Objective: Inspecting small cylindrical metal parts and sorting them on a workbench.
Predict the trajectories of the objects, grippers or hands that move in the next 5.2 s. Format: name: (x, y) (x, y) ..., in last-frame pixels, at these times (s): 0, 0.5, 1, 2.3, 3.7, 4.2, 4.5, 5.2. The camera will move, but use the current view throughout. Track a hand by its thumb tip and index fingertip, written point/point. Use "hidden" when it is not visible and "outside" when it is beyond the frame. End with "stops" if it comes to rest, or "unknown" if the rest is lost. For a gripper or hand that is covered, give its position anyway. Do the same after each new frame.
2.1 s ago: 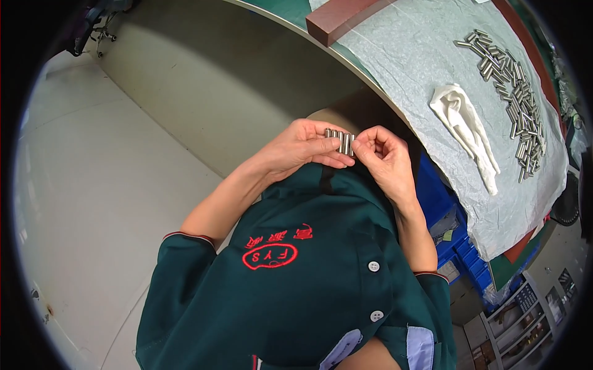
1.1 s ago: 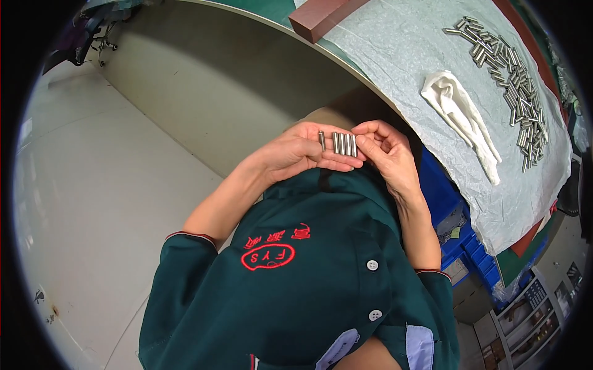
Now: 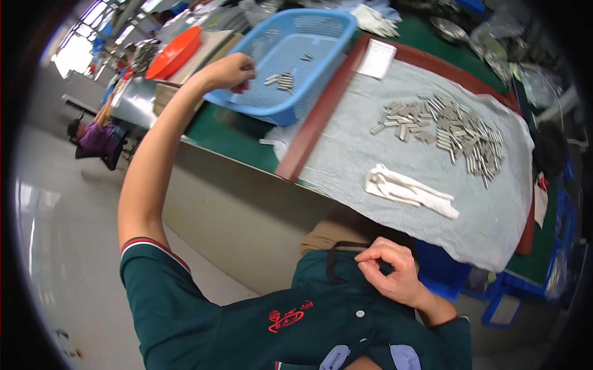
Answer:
left hand: (252, 76)/(251, 80) (372, 172)/(395, 128) (355, 231)/(370, 192) (400, 134)/(398, 134) (312, 239)/(315, 232) (311, 245)/(313, 238) stops
right hand: (359, 263)/(357, 259) (426, 220)/(428, 199) (419, 223)/(421, 198) (428, 141)/(428, 135) (329, 241)/(327, 233) (320, 242)/(318, 236) stops

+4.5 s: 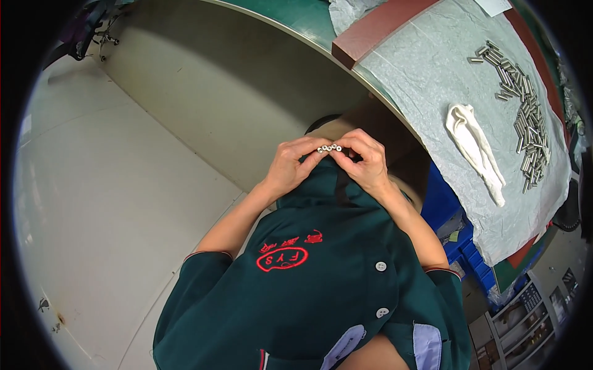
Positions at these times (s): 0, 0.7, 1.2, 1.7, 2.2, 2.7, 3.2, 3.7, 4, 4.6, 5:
bunch of small steel cylinders: (330, 148) (329, 153) (331, 154) (331, 154) (331, 152) (334, 153) (340, 151) (340, 154) (346, 153) (357, 162) (371, 175)
left hand: (322, 153)/(327, 144) (322, 156)/(328, 148) (321, 157)/(329, 148) (323, 158)/(330, 149) (324, 154)/(332, 156) (326, 154)/(337, 156) (331, 156)/(339, 150) (333, 159)/(342, 151) (344, 148)/(351, 154) (360, 148)/(362, 164) (366, 169)/(370, 180)

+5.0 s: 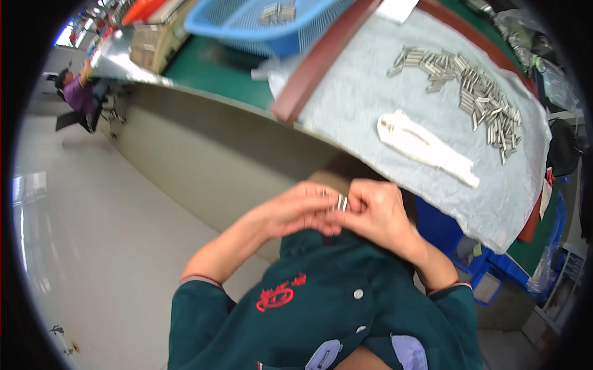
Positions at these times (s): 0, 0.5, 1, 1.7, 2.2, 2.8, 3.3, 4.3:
bunch of small steel cylinders: (339, 203) (261, 2) hidden hidden hidden hidden hidden hidden
bunch of small steel cylinders: hidden (471, 110) (471, 110) (464, 112) (458, 117) (458, 115) (458, 112) hidden
pair of small steel cylinders: hidden hidden hidden hidden hidden (457, 145) (470, 128) (466, 104)
left hand: (332, 198)/(341, 208) (261, 5)/(257, 10) outside (456, 111)/(460, 101) (447, 116)/(453, 106) (446, 113)/(453, 108) (444, 105)/(451, 104) (428, 111)/(426, 109)
right hand: (330, 215)/(362, 211) (404, 227)/(422, 226) (490, 159)/(494, 160) (497, 133)/(496, 133) (484, 129)/(482, 127) (462, 146)/(464, 144) (471, 133)/(475, 131) (466, 108)/(468, 103)

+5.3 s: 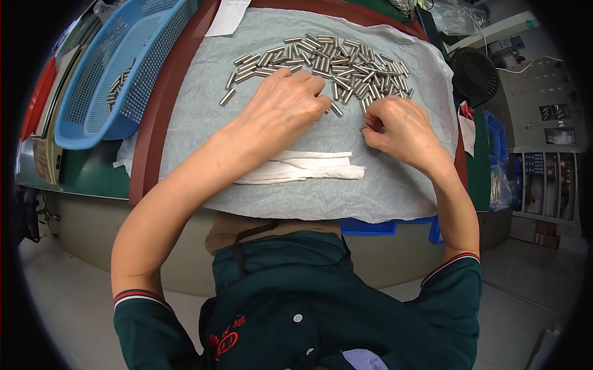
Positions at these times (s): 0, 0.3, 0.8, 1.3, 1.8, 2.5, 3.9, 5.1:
bunch of small steel cylinders: (327, 110) (338, 111) (289, 157) (222, 229) (205, 244) (280, 144) (281, 116) (310, 100)
pair of small steel cylinders: (365, 129) (358, 129) (323, 190) (270, 277) (212, 246) (326, 171) (359, 172) (317, 211)
left hand: (308, 112)/(310, 107) (331, 107)/(328, 107) (324, 120)/(323, 118) (210, 225)/(220, 208) (205, 247)/(204, 239) (255, 149)/(255, 144) (264, 114)/(276, 103) (294, 100)/(308, 90)
right hand: (370, 131)/(375, 127) (367, 132)/(370, 130) (361, 142)/(360, 138) (276, 276)/(271, 268) (215, 248)/(210, 243) (313, 181)/(315, 162) (351, 177)/(355, 165) (311, 216)/(318, 206)

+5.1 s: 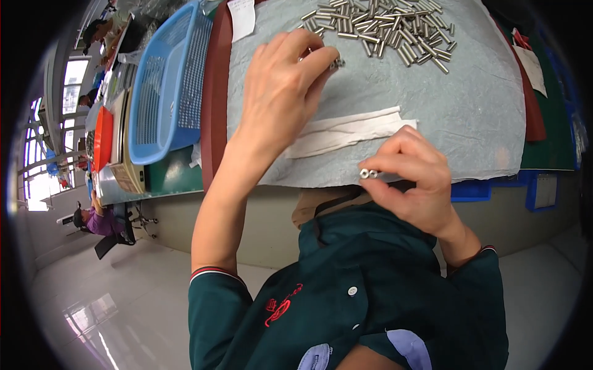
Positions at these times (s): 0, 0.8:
bunch of small steel cylinders: (336, 64) (298, 216)
pair of small steel cylinders: (369, 173) (306, 211)
left hand: (322, 68)/(329, 55) (299, 218)/(297, 211)
right hand: (365, 179)/(366, 168) (309, 215)/(301, 209)

